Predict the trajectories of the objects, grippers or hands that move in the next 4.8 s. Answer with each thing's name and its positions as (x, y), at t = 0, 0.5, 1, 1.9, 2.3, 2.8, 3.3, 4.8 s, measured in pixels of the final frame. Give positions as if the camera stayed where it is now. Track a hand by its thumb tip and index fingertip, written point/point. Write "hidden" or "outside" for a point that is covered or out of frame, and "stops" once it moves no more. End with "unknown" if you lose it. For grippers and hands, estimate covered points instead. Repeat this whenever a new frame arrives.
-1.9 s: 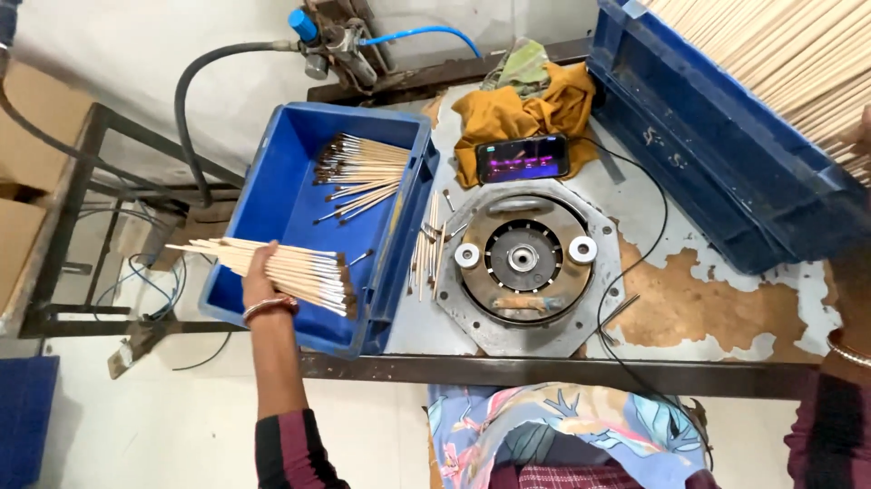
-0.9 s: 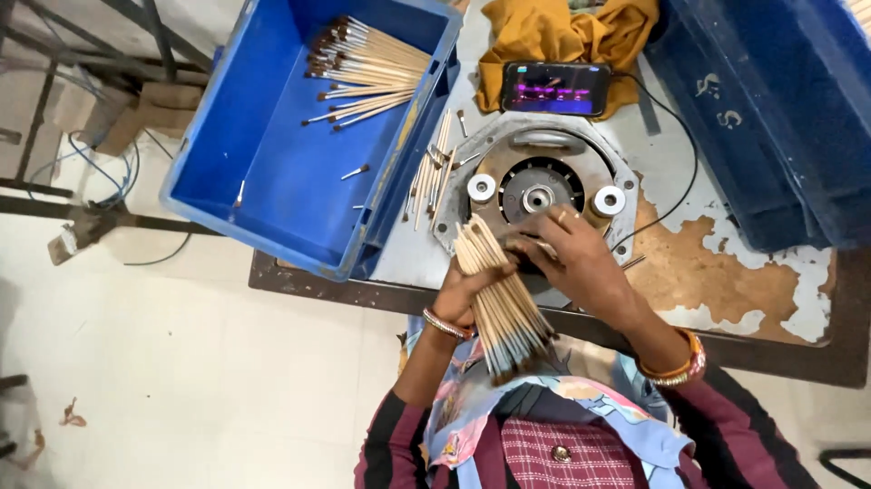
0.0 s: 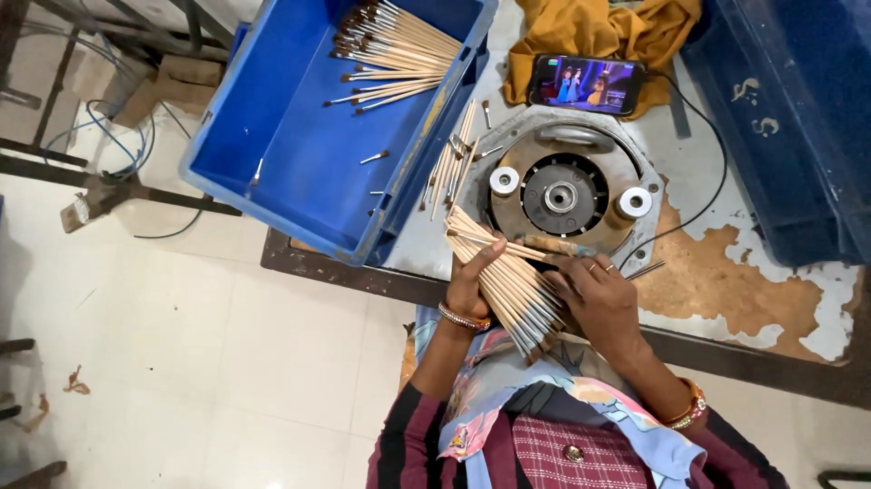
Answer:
large bundle of wooden paintbrushes: (506, 285) (490, 281) (469, 292) (474, 298) (476, 289) (476, 302) (474, 298) (487, 283)
small bunch of wooden paintbrushes: (524, 251) (535, 266) (674, 177) (585, 176) (598, 205) (587, 182) (579, 185) (608, 220)
left hand: (497, 247)/(489, 232) (478, 238)/(475, 232) (462, 246)/(464, 243) (485, 280)/(480, 266) (493, 269)/(487, 259) (490, 281)/(484, 265) (470, 258)/(476, 255) (508, 267)/(504, 259)
right hand: (552, 277)/(554, 259) (564, 291)/(557, 274) (716, 174)/(700, 177) (568, 194)/(563, 189) (589, 219)/(587, 208) (561, 197)/(563, 196) (584, 194)/(580, 173) (578, 233)/(571, 217)

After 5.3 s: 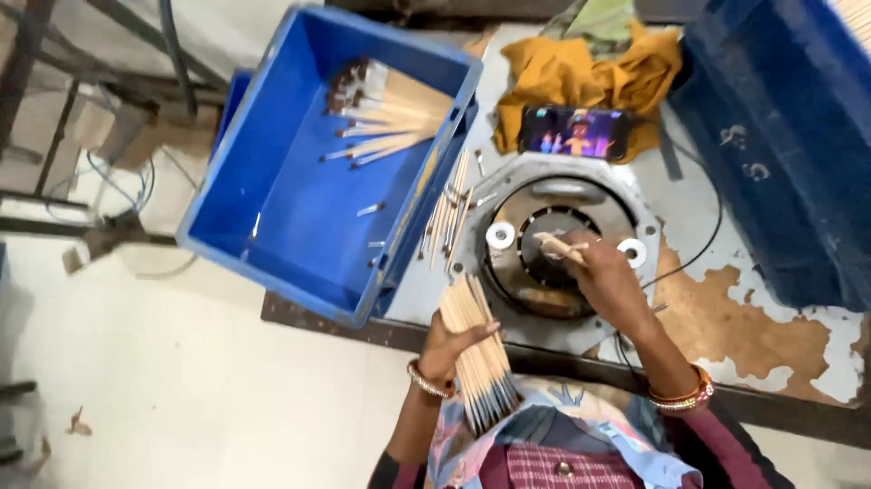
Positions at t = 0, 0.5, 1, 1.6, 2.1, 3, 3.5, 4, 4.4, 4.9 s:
small bunch of wooden paintbrushes: (578, 257) (567, 268) (532, 329) (567, 262) (566, 265) (567, 270) (548, 321) (561, 269) (574, 297) (574, 256)
left hand: (490, 338)/(481, 317) (492, 345)/(486, 331) (512, 342)/(505, 316) (483, 343)/(478, 328) (497, 331)/(492, 317) (484, 326)/(486, 317) (511, 339)/(505, 312) (484, 341)/(482, 330) (508, 336)/(502, 316) (500, 337)/(496, 320)
right hand: (561, 273)/(551, 260) (577, 273)/(571, 254) (535, 319)/(539, 308) (557, 268)/(553, 253) (575, 268)/(573, 254) (571, 269)/(561, 250) (546, 321)/(538, 303) (560, 269)/(554, 249) (554, 309)/(551, 289) (570, 275)/(565, 260)

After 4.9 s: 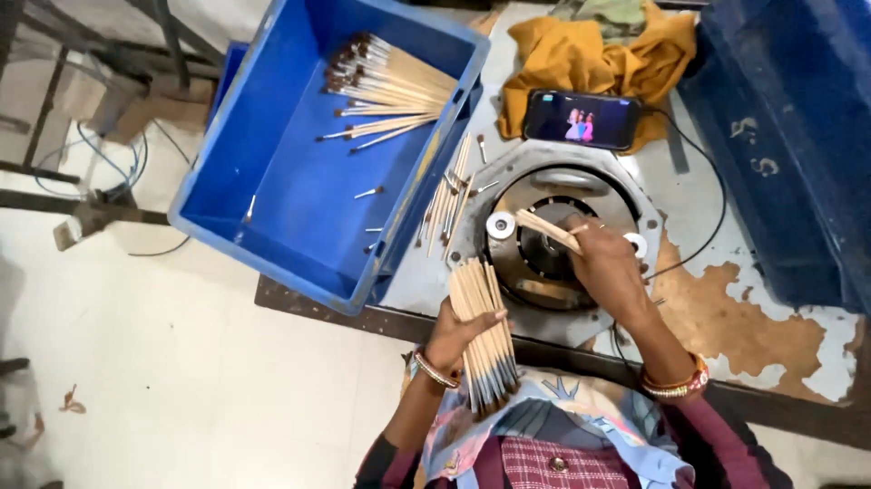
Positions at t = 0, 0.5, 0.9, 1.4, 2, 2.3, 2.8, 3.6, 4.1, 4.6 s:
large bundle of wooden paintbrushes: (483, 336) (481, 350) (477, 349) (487, 353) (481, 332) (479, 348) (481, 339) (481, 337) (473, 355) (485, 338)
small bunch of wooden paintbrushes: (574, 242) (565, 259) (571, 259) (572, 261) (572, 291) (572, 253) (547, 305) (541, 309) (567, 255) (619, 249)
left hand: (498, 323)/(494, 307) (499, 331)/(492, 316) (493, 328)/(488, 314) (488, 318)/(488, 310) (506, 319)/(500, 297) (488, 319)/(484, 307) (506, 328)/(502, 301) (505, 327)/(501, 296) (481, 323)/(478, 311) (506, 320)/(497, 304)
right hand: (570, 261)/(565, 245) (575, 259)/(570, 245) (557, 269)/(549, 245) (578, 261)/(566, 235) (551, 299)/(554, 280) (571, 254)/(563, 233) (536, 307)/(534, 290) (530, 310)/(527, 285) (564, 253)/(557, 230) (572, 270)/(582, 246)

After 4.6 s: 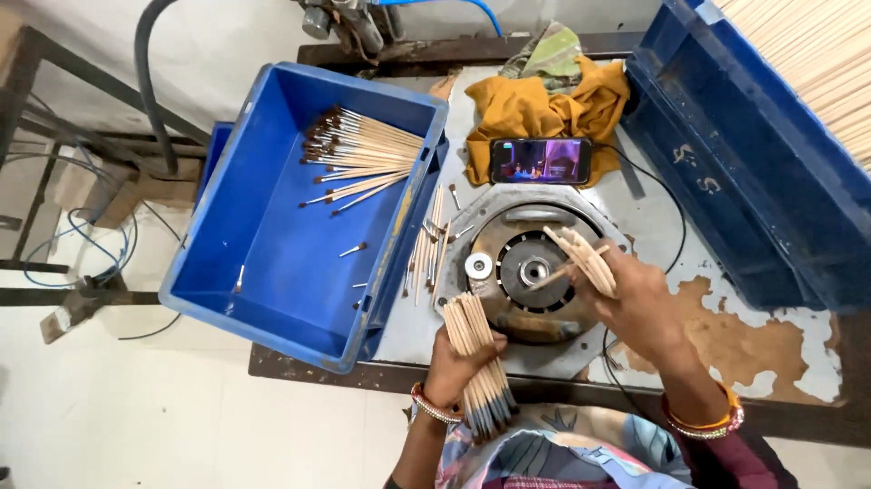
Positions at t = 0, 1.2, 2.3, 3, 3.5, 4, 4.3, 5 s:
large bundle of wooden paintbrushes: (478, 367) (468, 386) (479, 361) (470, 380) (490, 401) (493, 400) (489, 404) (490, 409)
small bunch of wooden paintbrushes: (599, 274) (557, 284) (549, 311) (564, 283) (563, 344) (560, 345) (560, 342) (554, 347)
left hand: (498, 348)/(488, 332) (472, 357)/(474, 348) (500, 357)/(493, 330) (488, 364)/(480, 351) (512, 387)/(506, 366) (516, 391)/(505, 364) (513, 390)/(502, 366) (512, 394)/(500, 371)
right hand: (557, 296)/(565, 272) (555, 287)/(545, 262) (533, 312)/(538, 293) (553, 289)/(552, 265) (530, 348)/(537, 345) (529, 347)/(531, 342) (528, 342)/(529, 334) (525, 344)/(521, 337)

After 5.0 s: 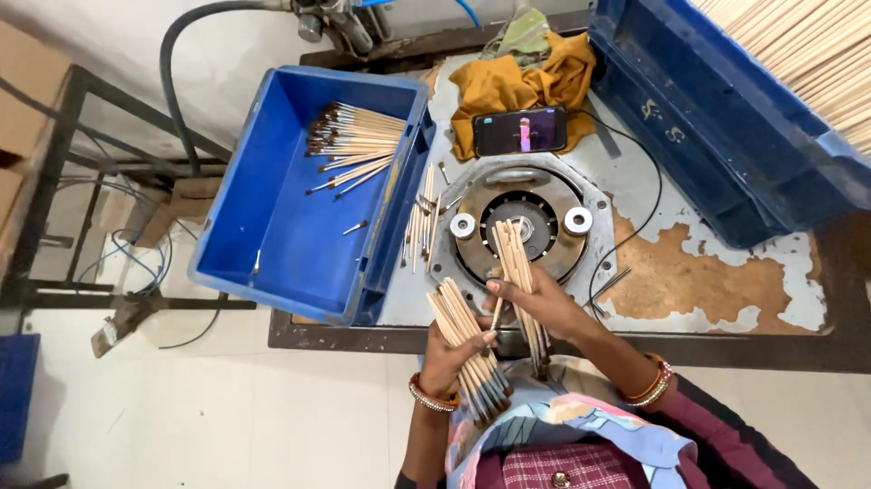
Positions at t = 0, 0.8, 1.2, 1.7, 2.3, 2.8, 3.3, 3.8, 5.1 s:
large bundle of wooden paintbrushes: (468, 349) (442, 311) (435, 306) (439, 331) (449, 325) (442, 326) (443, 330) (474, 319) (449, 306)
small bunch of wooden paintbrushes: (521, 288) (737, 52) outside hidden hidden hidden hidden hidden hidden
left hand: (487, 333)/(477, 315) (450, 305)/(446, 296) (452, 301)/(447, 294) (439, 305)/(436, 294) (454, 297)/(451, 287) (443, 305)/(440, 295) (446, 304)/(442, 295) (486, 306)/(482, 281) (453, 282)/(456, 268)
right hand: (493, 285)/(493, 283) (740, 47)/(719, 21) outside outside outside outside outside (469, 252)/(458, 216) (485, 326)/(484, 327)

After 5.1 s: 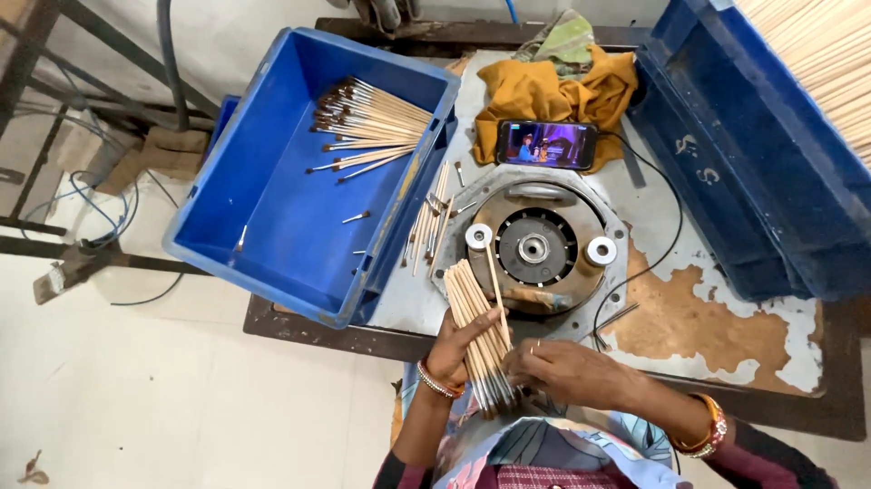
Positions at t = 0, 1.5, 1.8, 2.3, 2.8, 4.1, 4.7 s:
large bundle of wooden paintbrushes: (479, 337) (456, 354) (461, 346) (458, 354) (466, 344) (449, 360) (459, 355)
few wooden paintbrushes: (502, 315) (546, 239) (538, 262) (548, 249) (524, 294) (543, 259) (554, 252)
left hand: (487, 313)/(488, 296) (462, 338)/(462, 331) (483, 340)/(476, 320) (461, 330)/(466, 328) (486, 338)/(478, 322) (455, 335)/(456, 329) (470, 327)/(465, 323)
right hand: (520, 366)/(517, 366) (540, 249)/(544, 241) (527, 269)/(524, 266) (548, 255)/(545, 241) (514, 295)/(515, 284) (545, 258)/(536, 239) (557, 258)/(549, 243)

